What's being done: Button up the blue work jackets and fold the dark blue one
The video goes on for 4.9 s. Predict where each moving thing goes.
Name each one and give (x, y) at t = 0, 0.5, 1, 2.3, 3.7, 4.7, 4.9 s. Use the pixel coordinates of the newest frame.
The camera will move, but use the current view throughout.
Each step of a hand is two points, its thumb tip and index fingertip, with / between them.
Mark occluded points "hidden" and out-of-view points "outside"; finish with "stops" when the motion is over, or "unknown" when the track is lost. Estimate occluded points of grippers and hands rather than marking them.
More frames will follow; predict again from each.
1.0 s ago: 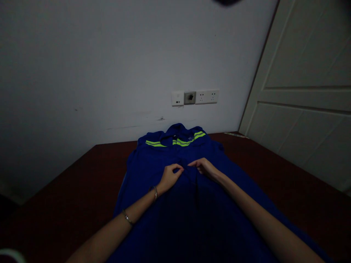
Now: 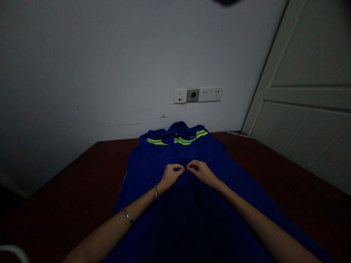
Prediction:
left hand: (183, 170)/(186, 169) (185, 168)/(180, 167) (184, 169)/(180, 167) (183, 170)/(179, 166) (186, 170)/(187, 168) stops

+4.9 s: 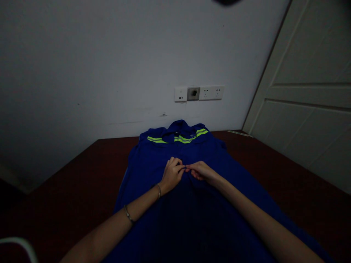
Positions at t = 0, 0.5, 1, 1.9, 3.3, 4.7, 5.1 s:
blue work jacket with neon stripes: (188, 183) (187, 183) (188, 183) (187, 182) (192, 188) (193, 195) (193, 198)
left hand: (184, 169)/(187, 169) (183, 168)/(186, 168) (184, 168)/(188, 167) (184, 165)/(185, 170) (191, 202)/(194, 197) (188, 202)/(192, 200) (187, 200)/(191, 200)
right hand: (185, 166)/(185, 172) (187, 167)/(186, 172) (188, 167)/(187, 171) (186, 168)/(187, 173) (201, 196)/(204, 193) (207, 184)/(197, 184) (201, 197)/(197, 192)

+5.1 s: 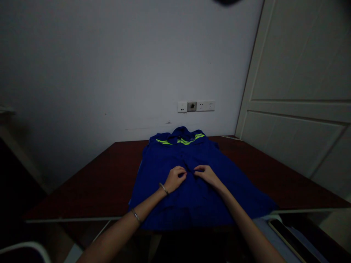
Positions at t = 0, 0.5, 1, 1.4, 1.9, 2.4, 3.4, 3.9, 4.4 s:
left hand: (186, 174)/(189, 174) (185, 167)/(187, 167) (190, 171)/(191, 170) (188, 170)/(190, 170) (188, 170)/(190, 170) (188, 169)/(190, 170) (187, 167)/(188, 169) stops
right hand: (195, 173)/(193, 171) (193, 162)/(193, 161) (194, 165)/(191, 164) (193, 165)/(190, 165) (192, 165)/(188, 166) (194, 168)/(191, 162) (191, 168)/(190, 162) stops

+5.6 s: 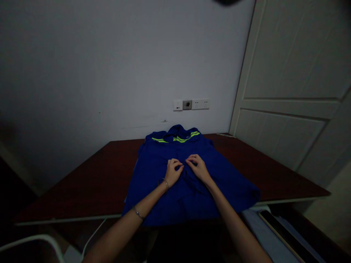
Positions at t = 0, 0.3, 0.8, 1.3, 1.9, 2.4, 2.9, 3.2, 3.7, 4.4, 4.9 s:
left hand: (183, 166)/(184, 166) (183, 166)/(184, 166) (184, 167)/(185, 168) (184, 166)/(185, 169) (182, 165)/(183, 166) (182, 168)/(181, 170) (195, 194)/(191, 184) (192, 187)/(191, 180) (190, 180)/(192, 176) (183, 174)/(185, 174) (179, 170)/(180, 172)
right hand: (188, 161)/(186, 161) (186, 164)/(185, 165) (186, 164)/(186, 165) (186, 162)/(185, 164) (185, 165)/(185, 164) (198, 177)/(195, 175) (200, 192)/(192, 178) (199, 187)/(193, 175) (194, 184)/(192, 171) (197, 183)/(194, 171) (202, 176)/(201, 164)

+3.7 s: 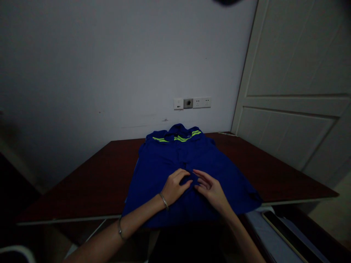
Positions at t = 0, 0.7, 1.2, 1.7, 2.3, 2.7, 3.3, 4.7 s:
left hand: (191, 181)/(193, 177) (183, 175)/(186, 174) (179, 171)/(181, 172) (187, 183)/(189, 179) (190, 183)/(191, 184) (191, 183)/(191, 184) (189, 184)/(188, 186) (186, 177)/(187, 182)
right hand: (195, 185)/(193, 172) (198, 184)/(195, 171) (203, 176)/(203, 164) (203, 181)/(202, 171) (203, 177)/(201, 171) (198, 181)/(195, 176) (196, 182)/(191, 180) (194, 179)/(192, 172)

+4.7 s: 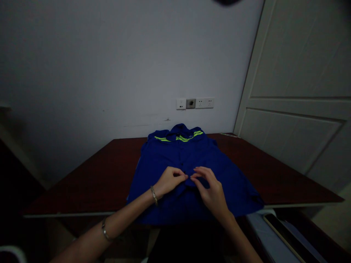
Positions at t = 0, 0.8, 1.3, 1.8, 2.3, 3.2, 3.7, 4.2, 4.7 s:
blue work jacket with neon stripes: (189, 169) (189, 170) (189, 169) (188, 172) (187, 171) (184, 168) (183, 160) (182, 158) (180, 159)
left hand: (188, 176)/(188, 182) (189, 179)/(191, 180) (189, 181)/(191, 181) (163, 211)/(166, 198) (146, 206)/(148, 206) (137, 157)/(137, 158) (142, 153)/(141, 155) (131, 145)/(131, 147) (134, 138)/(134, 139)
right hand: (196, 179)/(193, 171) (196, 186)/(191, 183) (192, 183)/(191, 180) (191, 211)/(189, 202) (192, 211)/(189, 203) (164, 163)/(162, 162) (162, 162)/(159, 160) (163, 161)/(159, 160) (157, 148)/(155, 149)

